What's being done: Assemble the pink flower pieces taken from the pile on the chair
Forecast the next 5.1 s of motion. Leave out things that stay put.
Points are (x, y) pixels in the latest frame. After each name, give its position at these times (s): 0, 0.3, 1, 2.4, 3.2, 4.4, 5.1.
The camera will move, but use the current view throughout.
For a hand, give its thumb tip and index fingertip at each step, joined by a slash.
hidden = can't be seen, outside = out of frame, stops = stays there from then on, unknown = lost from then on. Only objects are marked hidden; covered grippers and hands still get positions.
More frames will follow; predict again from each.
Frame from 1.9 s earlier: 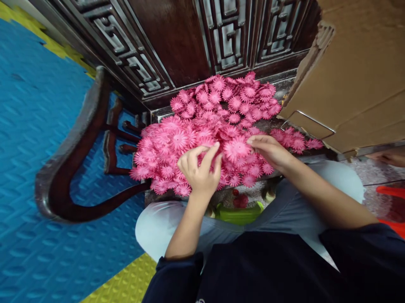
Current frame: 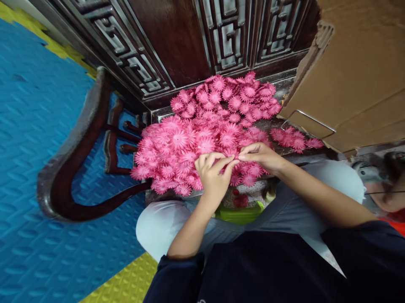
stack of pink flower pieces: (237, 157) (237, 157) (236, 157) (237, 159) (237, 157) (244, 145) (241, 154)
left hand: (236, 160)/(234, 157) (235, 160)/(234, 159) (235, 158)/(233, 157) (239, 163)/(236, 161) (237, 164)/(231, 169) (227, 152)/(225, 147) (243, 158)/(237, 154)
right hand: (239, 160)/(238, 158) (240, 160)/(239, 159) (238, 160)/(241, 157) (240, 162)/(241, 158) (242, 156)/(243, 154) (251, 143)/(251, 142) (242, 152)/(243, 152)

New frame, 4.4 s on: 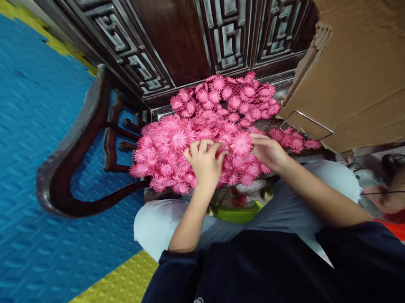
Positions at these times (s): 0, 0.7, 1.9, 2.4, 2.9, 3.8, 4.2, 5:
stack of pink flower pieces: (242, 144) (238, 153) (236, 155) (236, 150) (245, 137) (244, 140) (251, 144) (233, 150)
pink flower piece: hidden hidden hidden hidden (215, 152) (231, 153) (228, 152) hidden
left hand: (225, 151)/(223, 146) (240, 157)/(235, 153) (234, 159)/(235, 160) (229, 155)/(229, 161) (210, 158)/(213, 161) (220, 155)/(213, 152) (217, 153)/(213, 152) (223, 153)/(219, 149)
right hand: (249, 142)/(249, 142) (239, 151)/(240, 151) (239, 154)/(240, 153) (243, 147)/(244, 147) (253, 136)/(255, 137) (253, 137)/(254, 137) (258, 137)/(256, 140) (242, 161)/(243, 159)

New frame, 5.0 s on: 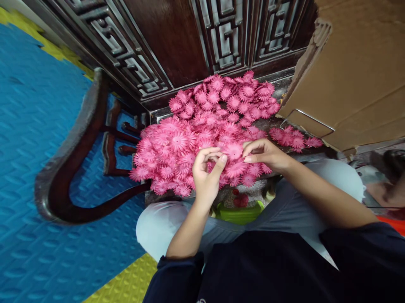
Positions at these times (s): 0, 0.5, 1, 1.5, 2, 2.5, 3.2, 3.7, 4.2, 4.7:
stack of pink flower pieces: (234, 151) (239, 164) (245, 156) (252, 157) (238, 160) (236, 159) (236, 161) (235, 154) (229, 143) (233, 159)
left hand: (224, 155)/(220, 151) (224, 158)/(220, 152) (223, 159)/(220, 147) (227, 158)/(224, 152) (232, 159)/(228, 152) (237, 161)/(230, 151) (234, 159)/(229, 148) (222, 155)/(217, 150) (194, 154)/(186, 151) (221, 155)/(218, 151)
right hand: (243, 162)/(245, 161) (247, 159)/(248, 156) (254, 148)/(253, 146) (256, 147)/(256, 147) (237, 157)/(237, 162) (236, 163)/(233, 161) (236, 163)/(238, 164) (239, 154)/(248, 161) (237, 146)/(240, 151) (236, 155)/(234, 156)

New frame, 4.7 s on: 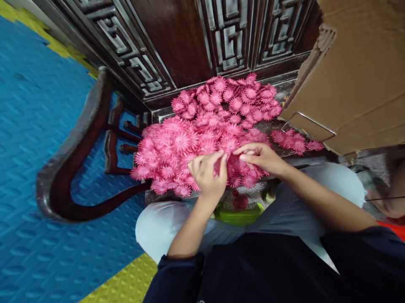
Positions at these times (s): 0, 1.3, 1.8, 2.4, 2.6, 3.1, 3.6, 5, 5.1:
stack of pink flower pieces: (235, 160) (250, 160) (244, 160) (233, 154) (233, 154) (235, 150) (238, 156) (241, 162) (241, 162)
left hand: (223, 157)/(221, 153) (250, 167)/(243, 160) (237, 160)/(236, 158) (226, 153)/(222, 152) (225, 154)/(222, 152) (237, 162)/(234, 156) (240, 165)/(239, 162) (240, 163)/(239, 164) (240, 163)/(239, 165)
right hand: (238, 156)/(236, 157) (246, 146)/(243, 150) (245, 153)/(241, 153) (235, 164)/(238, 163) (235, 163)/(238, 165) (238, 160)/(241, 162) (240, 161)/(243, 164) stops

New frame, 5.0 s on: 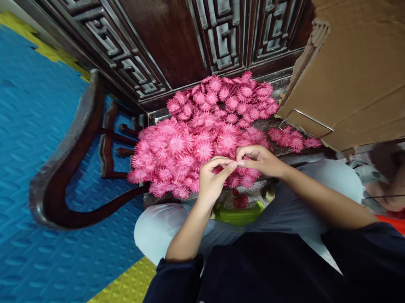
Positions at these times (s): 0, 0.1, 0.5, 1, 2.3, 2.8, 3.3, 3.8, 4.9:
stack of pink flower pieces: (237, 162) (238, 163) (238, 164) (236, 165) (234, 140) (231, 148) (236, 158) (238, 161) (237, 153)
left hand: (236, 164)/(236, 165) (237, 164)/(235, 166) (237, 165)/(234, 167) (231, 161)/(233, 165) (220, 151)/(219, 149) (223, 155)/(220, 152) (235, 160)/(234, 159) (236, 163)/(235, 161) (217, 156)/(217, 162)
right hand: (237, 164)/(239, 166) (237, 165)/(240, 167) (239, 167)/(242, 168) (234, 167)/(239, 165) (245, 142)/(247, 144) (238, 151)/(242, 152) (236, 162)/(241, 160) (238, 167)/(241, 164) (244, 152)/(245, 152)

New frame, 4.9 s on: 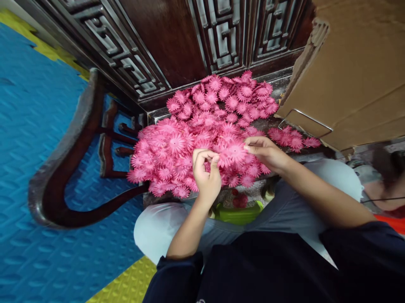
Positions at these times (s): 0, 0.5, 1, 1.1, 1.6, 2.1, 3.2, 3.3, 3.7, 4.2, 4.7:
stack of pink flower pieces: (236, 152) (235, 144) (234, 153) (234, 154) (237, 159) (234, 163) (243, 141) (253, 123) (235, 143) (233, 154) (236, 158)
pink flower piece: (221, 157) (216, 142) hidden hidden hidden hidden hidden hidden hidden hidden hidden
pink flower piece: hidden hidden hidden hidden hidden hidden (186, 177) (189, 168) (197, 142) hidden hidden
left hand: (216, 155)/(216, 161) (218, 151)/(216, 150) (234, 160)/(231, 157) (236, 159)/(232, 157) (236, 160)/(235, 160) (230, 161)/(230, 165) (214, 163)/(210, 165) unknown
right hand: (243, 152)/(245, 152) (244, 145)/(246, 145) (237, 153)/(239, 155) (236, 156)/(237, 157) (236, 163)/(240, 161) (237, 163)/(240, 162) (252, 142)/(253, 144) (256, 131)/(258, 135) (243, 144)/(244, 144) (237, 155)/(238, 155) (237, 162)/(239, 161)

